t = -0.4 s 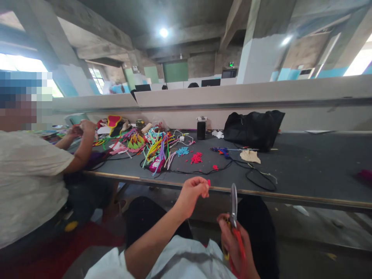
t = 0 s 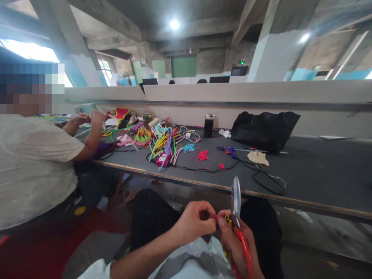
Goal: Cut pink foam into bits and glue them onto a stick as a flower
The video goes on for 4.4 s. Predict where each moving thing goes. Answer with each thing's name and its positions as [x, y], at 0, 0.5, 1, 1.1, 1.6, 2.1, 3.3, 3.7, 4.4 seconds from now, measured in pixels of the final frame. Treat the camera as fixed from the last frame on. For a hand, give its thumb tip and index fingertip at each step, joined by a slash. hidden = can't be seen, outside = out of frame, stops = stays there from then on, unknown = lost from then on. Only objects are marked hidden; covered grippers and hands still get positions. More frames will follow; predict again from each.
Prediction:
red and yellow handled scissors: [236, 222] [242, 223] [237, 225] [231, 227] [225, 228] [229, 228] [240, 223] [224, 227] [223, 227]
small pink foam piece: [217, 218] [216, 208] [215, 198] [215, 194] [219, 194] [217, 195] [221, 211] [213, 192] [216, 192]
left hand: [216, 223]/[215, 224] [221, 225]/[219, 226] [218, 205]/[214, 205] [219, 200]/[214, 200] [221, 200]/[217, 200] [220, 202]/[216, 202] [218, 213]/[218, 218] [215, 197]/[213, 199] [217, 197]/[215, 200]
right hand: [219, 220]/[216, 220] [225, 220]/[223, 221] [222, 218]/[223, 216] [216, 222]/[219, 218] [214, 225]/[215, 223] [217, 221]/[217, 227] [227, 220]/[223, 222] [212, 225]/[215, 222] [213, 225]/[213, 229]

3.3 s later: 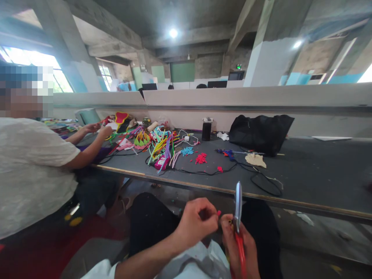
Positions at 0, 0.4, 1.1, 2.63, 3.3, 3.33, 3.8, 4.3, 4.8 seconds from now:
red and yellow handled scissors: [237, 226] [222, 230] [221, 229] [235, 227] [220, 229] [220, 229] [222, 230] [239, 227] [237, 226]
small pink foam piece: [219, 213] [210, 194] [212, 194] [215, 209] [212, 193] [212, 193] [214, 194] [220, 226] [214, 210]
left hand: [215, 216]/[216, 220] [211, 199]/[209, 201] [214, 199]/[212, 202] [213, 214]/[213, 217] [213, 199]/[211, 201] [214, 199]/[211, 202] [215, 200]/[213, 203] [219, 229]/[217, 229] [216, 229]/[218, 233]
right hand: [224, 222]/[221, 225] [210, 228]/[213, 226] [211, 227]/[211, 232] [222, 224]/[219, 223] [210, 226]/[212, 230] [210, 226]/[212, 230] [212, 226]/[212, 233] [225, 224]/[221, 226] [223, 223]/[220, 228]

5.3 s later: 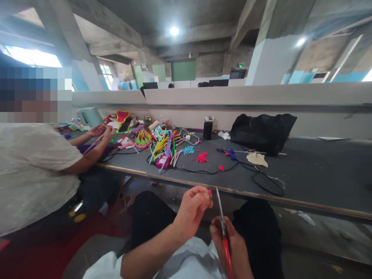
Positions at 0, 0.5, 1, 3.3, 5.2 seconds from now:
red and yellow handled scissors: [224, 228] [222, 228] [222, 228] [235, 224] hidden
small pink foam piece: [210, 192] [212, 191] [214, 192] [216, 207] [199, 156]
left hand: [210, 196]/[210, 198] [214, 197]/[212, 201] [215, 197]/[213, 200] [216, 211]/[215, 214] [198, 158]/[200, 158]
right hand: [211, 225]/[213, 227] [212, 225]/[214, 228] [214, 224]/[214, 230] [224, 219]/[220, 222] unknown

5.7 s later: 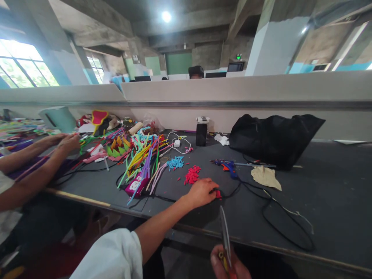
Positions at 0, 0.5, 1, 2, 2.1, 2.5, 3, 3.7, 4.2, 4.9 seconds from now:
red and yellow handled scissors: hidden hidden [238, 203] [216, 198] [216, 198] [220, 203] [221, 206] stops
small pink foam piece: hidden hidden [212, 183] [198, 168] [198, 169] [202, 173] stops
left hand: [214, 192]/[219, 190] [214, 195]/[214, 197] [209, 188]/[215, 187] [198, 170]/[199, 172] [199, 171]/[199, 173] [202, 175]/[202, 178] [203, 176]/[203, 180] [203, 179]/[203, 181] stops

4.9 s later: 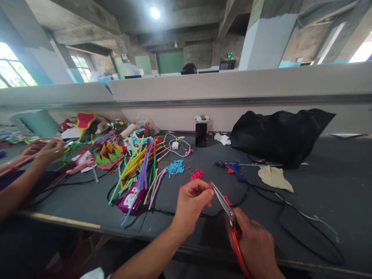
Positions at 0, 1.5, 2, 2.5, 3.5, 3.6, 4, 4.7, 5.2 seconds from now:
red and yellow handled scissors: [232, 219] [249, 216] [229, 221] [229, 221] [236, 222] [242, 220] [248, 223] [237, 222] [228, 224]
small pink foam piece: [212, 185] hidden [209, 184] [212, 187] [217, 191] [221, 198] [229, 216] [210, 186] [210, 189]
left hand: [215, 191]/[212, 192] [227, 219]/[230, 223] [211, 189]/[209, 190] [215, 192]/[211, 192] [219, 199]/[217, 198] [222, 204]/[220, 203] [230, 223]/[229, 226] [212, 192]/[210, 194] [211, 194]/[209, 194]
right hand: [231, 218]/[231, 215] [236, 212]/[231, 216] [220, 219]/[223, 218] [220, 220]/[225, 220] [228, 217]/[227, 220] [231, 216]/[228, 219] [233, 218]/[230, 223] [225, 218]/[226, 218] [218, 223]/[222, 219]

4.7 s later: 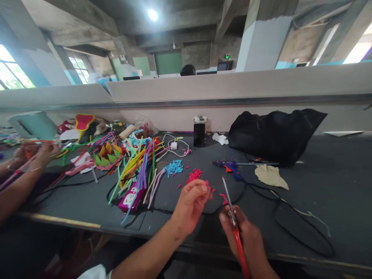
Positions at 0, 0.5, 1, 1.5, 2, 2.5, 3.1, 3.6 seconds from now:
red and yellow handled scissors: [234, 219] [225, 221] [226, 221] [238, 220] [244, 219] [234, 220] [224, 221] [225, 222]
small pink foam piece: [207, 184] [207, 187] [209, 187] [218, 198] [226, 211] [224, 205] [206, 186] [207, 187]
left hand: [209, 190]/[207, 191] [208, 191]/[206, 191] [210, 192]/[208, 192] [218, 205]/[217, 204] [224, 220]/[224, 221] [221, 208]/[220, 211] [208, 191]/[206, 192] [210, 192]/[207, 193]
right hand: [223, 215]/[223, 215] [216, 220]/[220, 216] [218, 220]/[220, 220] [226, 215]/[224, 217] [231, 215]/[227, 218] unknown

